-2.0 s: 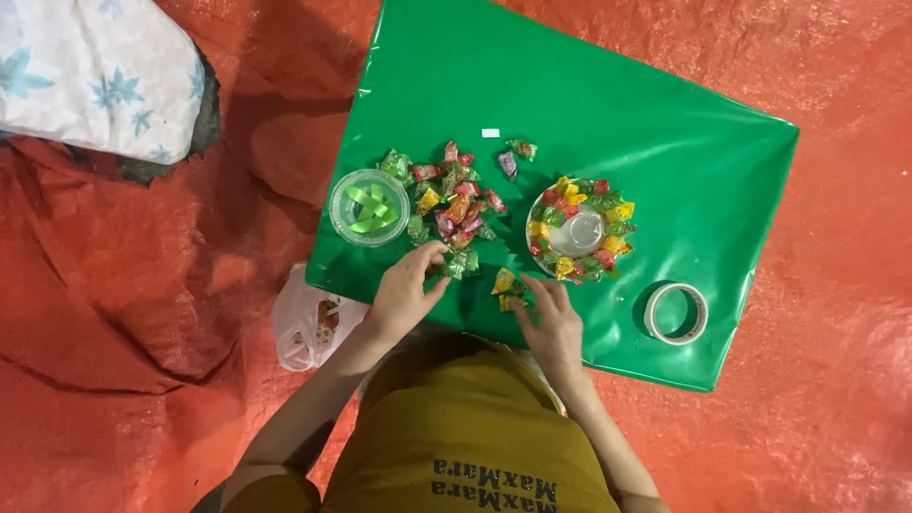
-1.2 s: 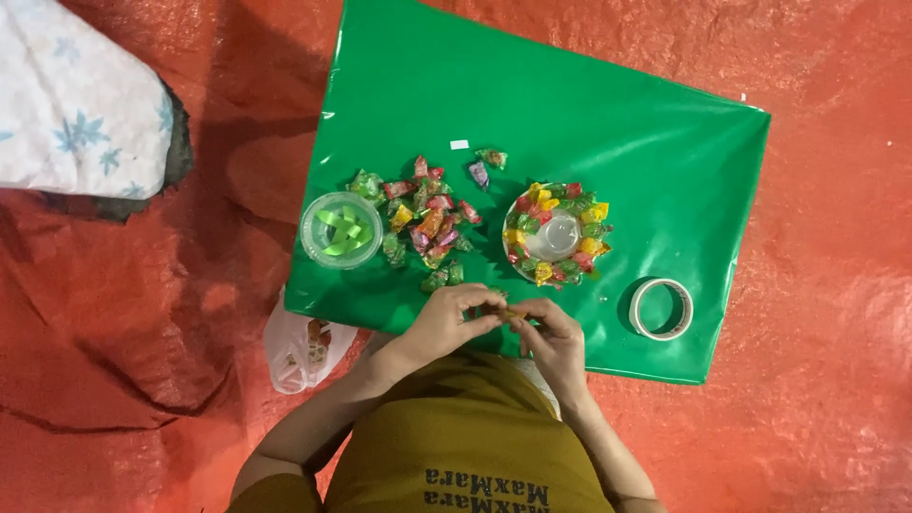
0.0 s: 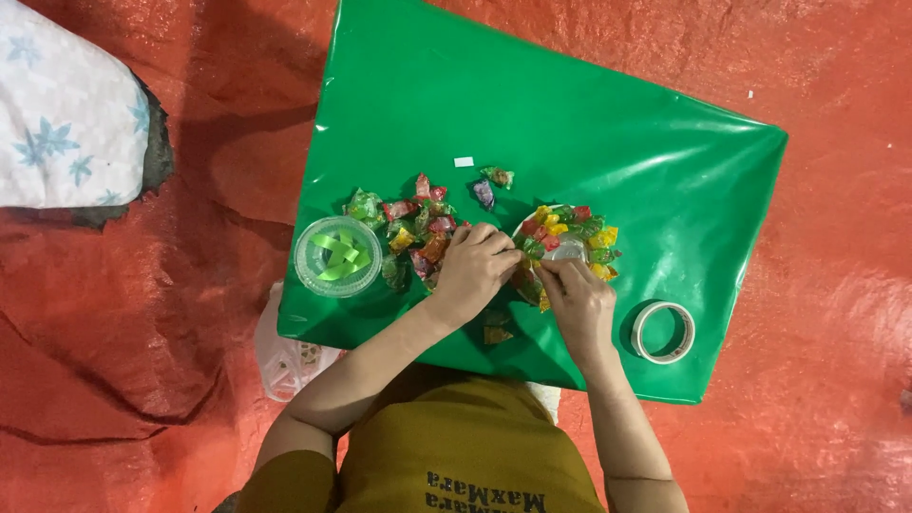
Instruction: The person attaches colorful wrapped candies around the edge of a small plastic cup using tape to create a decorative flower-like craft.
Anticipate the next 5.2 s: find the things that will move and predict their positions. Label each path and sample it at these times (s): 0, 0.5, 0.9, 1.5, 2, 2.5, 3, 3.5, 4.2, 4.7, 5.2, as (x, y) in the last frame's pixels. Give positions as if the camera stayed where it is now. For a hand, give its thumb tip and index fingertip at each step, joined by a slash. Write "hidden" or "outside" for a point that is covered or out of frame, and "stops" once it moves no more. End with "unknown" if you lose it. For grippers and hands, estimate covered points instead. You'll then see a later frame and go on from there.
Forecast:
red wrapped candy: hidden hidden hidden hidden (473, 249) (475, 269) (476, 288) (458, 299) (531, 288) (539, 281) (539, 277)
left hand: (527, 237)/(510, 256) (531, 244)/(518, 254) (526, 239)/(516, 259) (525, 267)/(527, 251) (406, 243)/(405, 230) (421, 277)/(420, 260) (449, 297)/(451, 275) (455, 301)/(453, 296) (519, 292)/(523, 282) (529, 287)/(528, 275) (529, 287)/(531, 272)
right hand: (539, 268)/(542, 268) (539, 277)/(550, 264) (540, 268)/(550, 257) (564, 297)/(574, 294) (485, 327)/(482, 313) (475, 239)/(465, 218) (496, 291)/(501, 257) (457, 302)/(455, 287) (584, 314)/(590, 308) (548, 280)/(555, 280) (552, 276)/(559, 281)

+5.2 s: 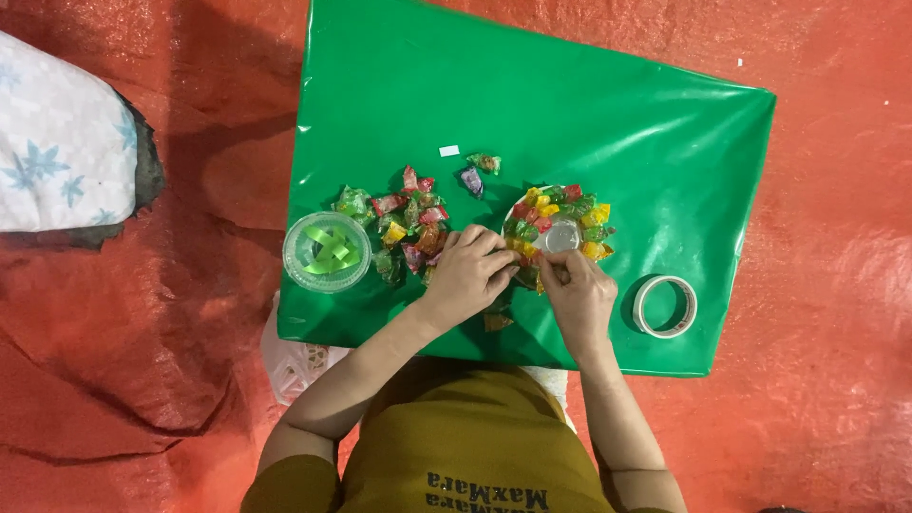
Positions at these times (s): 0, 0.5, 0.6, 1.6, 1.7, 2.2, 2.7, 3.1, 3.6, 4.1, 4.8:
left hand: (523, 271)/(524, 256) (539, 257)/(532, 250) (538, 229)/(533, 238) (529, 229)/(523, 212) (531, 230)/(525, 213) (523, 255)/(531, 236) (515, 273)/(513, 249) (512, 275)/(512, 248) (513, 273)/(513, 247) (513, 274)/(513, 249) (461, 252)/(451, 213)
right hand: (544, 258)/(552, 263) (549, 267)/(550, 269) (549, 265)/(547, 269) (550, 260)/(550, 269) (552, 260)/(550, 272) (547, 268)/(545, 258) (542, 260)/(540, 261) (541, 260)/(545, 262) (541, 258)/(542, 261) (537, 267)/(542, 238) (514, 332)/(511, 322)

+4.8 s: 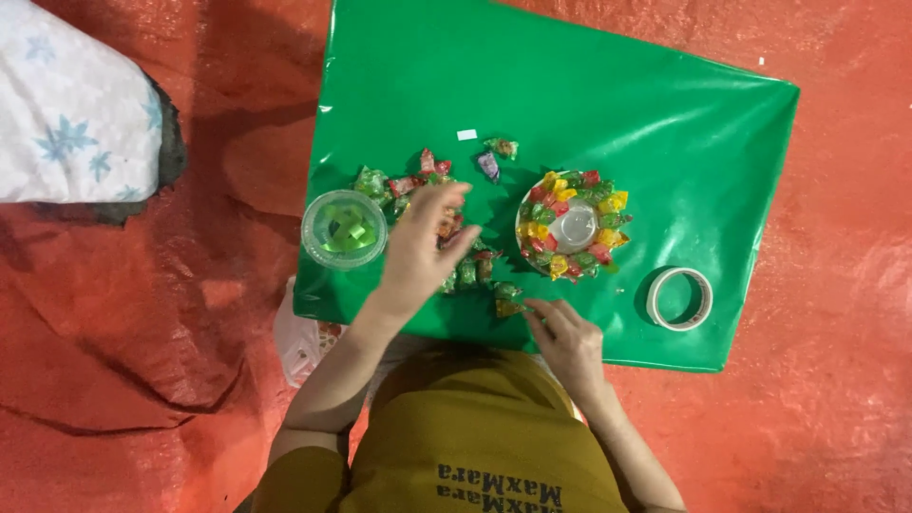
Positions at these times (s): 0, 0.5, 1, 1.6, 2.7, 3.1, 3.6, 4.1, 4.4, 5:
green wrapped candy: (507, 291) (512, 302) (586, 257) (572, 248) (562, 245) (561, 243) (560, 246) stops
left hand: (476, 227)/(468, 186) (473, 250)/(471, 229) (564, 231)/(558, 237) (563, 225)/(546, 240) (531, 266)/(532, 211) (532, 262)/(528, 209) (534, 264)/(528, 205) (528, 272)/(517, 201) (490, 257)/(480, 209) (487, 270)/(488, 246)
right hand: (525, 314)/(523, 304) (513, 309)/(517, 297) (595, 264)/(600, 253) (575, 256)/(577, 251) (561, 248)/(562, 248) (561, 248)/(565, 240) (559, 253)/(561, 251) (620, 264)/(630, 243) (594, 312)/(595, 309) (524, 316)/(524, 306)

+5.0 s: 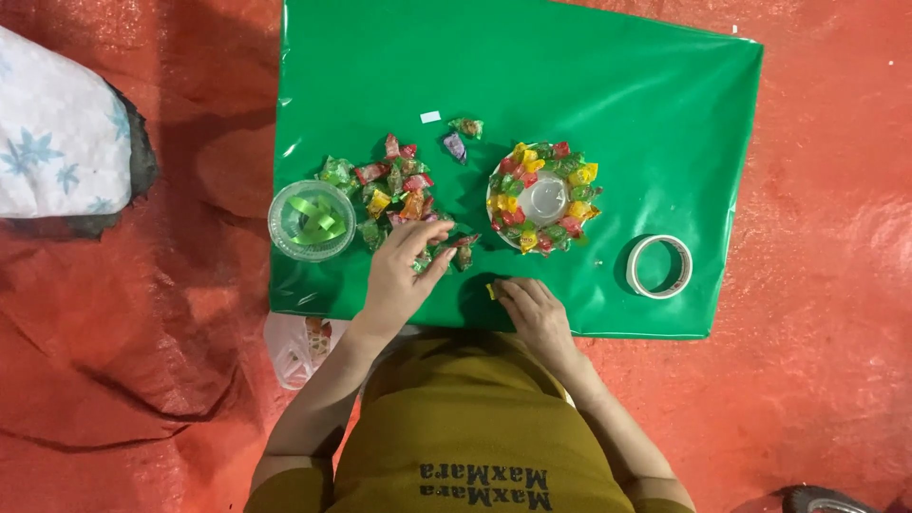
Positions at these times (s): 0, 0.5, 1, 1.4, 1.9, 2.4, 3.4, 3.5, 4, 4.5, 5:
yellow wrapped candy: (494, 291) (567, 269) (549, 222) (547, 222) (547, 222) (545, 224) stops
left hand: (453, 249)/(452, 224) (534, 219)/(540, 224) (523, 180)/(522, 217) (525, 176)/(521, 211) (533, 189)/(527, 207) (540, 203)/(534, 207) (479, 184)/(483, 171) (474, 186)/(477, 174) (452, 197)/(455, 185) (390, 203)/(390, 189) (417, 219)/(414, 201)
right hand: (501, 296)/(500, 285) (576, 275)/(566, 260) (557, 226)/(556, 217) (555, 232)/(554, 231) (557, 238)/(553, 222) (590, 228)/(586, 208) (590, 223)/(592, 213) (586, 226)/(588, 215) (576, 230)/(578, 221) (523, 265)/(516, 257) (447, 278)/(433, 260)

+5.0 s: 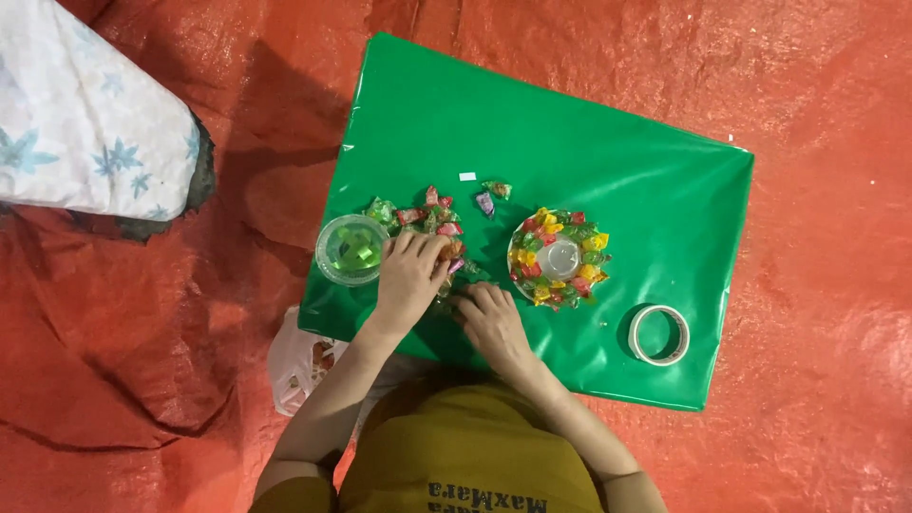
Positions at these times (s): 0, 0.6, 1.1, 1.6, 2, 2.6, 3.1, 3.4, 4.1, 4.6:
orange wrapped candy: (450, 249) (463, 271) (467, 321) (488, 330) (498, 334) (498, 329) (494, 326) (489, 323) stops
left hand: (447, 260)/(447, 244) (451, 282)/(457, 262) (455, 326)/(472, 295) (523, 270)/(525, 252) (543, 243)/(550, 233) (542, 242)/(554, 226) (446, 197)/(443, 179) (423, 213)/(420, 203) (433, 238)/(431, 221) (466, 277)/(470, 261)
right hand: (463, 319)/(453, 300) (469, 303)/(475, 274) (481, 321)/(474, 309) (493, 332)/(491, 326) (508, 337)/(507, 329) (508, 333)/(507, 326) (502, 331)/(501, 320) (493, 323)/(492, 314) (495, 330)/(500, 308) (487, 326)/(485, 313)

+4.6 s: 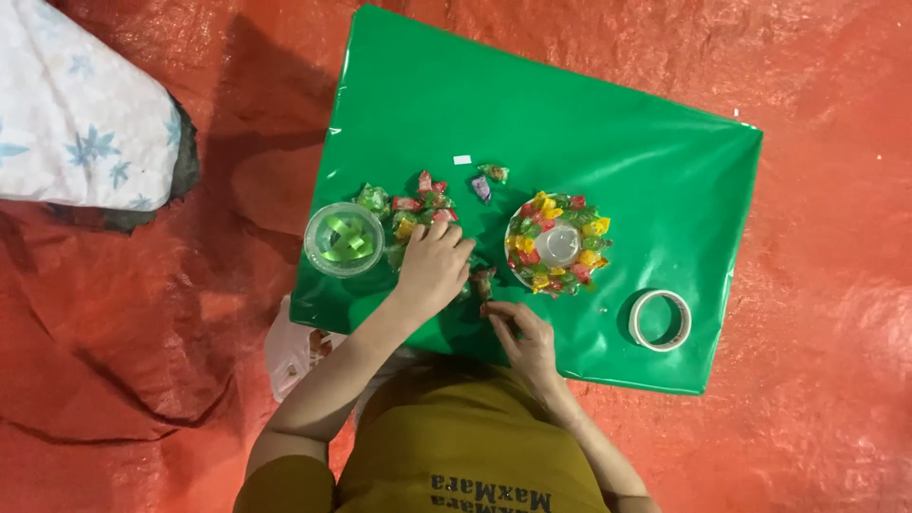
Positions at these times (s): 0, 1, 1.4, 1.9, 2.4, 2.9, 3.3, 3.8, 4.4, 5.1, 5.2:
green wrapped candy: (467, 256) (520, 300) (524, 336) (598, 309) (613, 284) (618, 276) (615, 272) (601, 237) (586, 214) stops
left hand: (464, 264)/(468, 248) (514, 314)/(530, 289) (518, 345)/(542, 305) (510, 274)/(516, 260) (547, 230)/(548, 224) (543, 224)/(551, 210) (545, 217)/(551, 215) (544, 216)/(551, 213) (565, 216)/(563, 212) (558, 220)/(562, 206) (557, 224)/(565, 206)
right hand: (486, 315)/(484, 303) (536, 321)/(540, 299) (531, 338)/(533, 331) (613, 314)/(613, 311) (627, 293)/(631, 288) (632, 286)/(636, 282) (629, 280)/(633, 277) (610, 247)/(616, 243) (587, 225)/(588, 225) (586, 234)/(603, 217) (590, 230)/(599, 221)

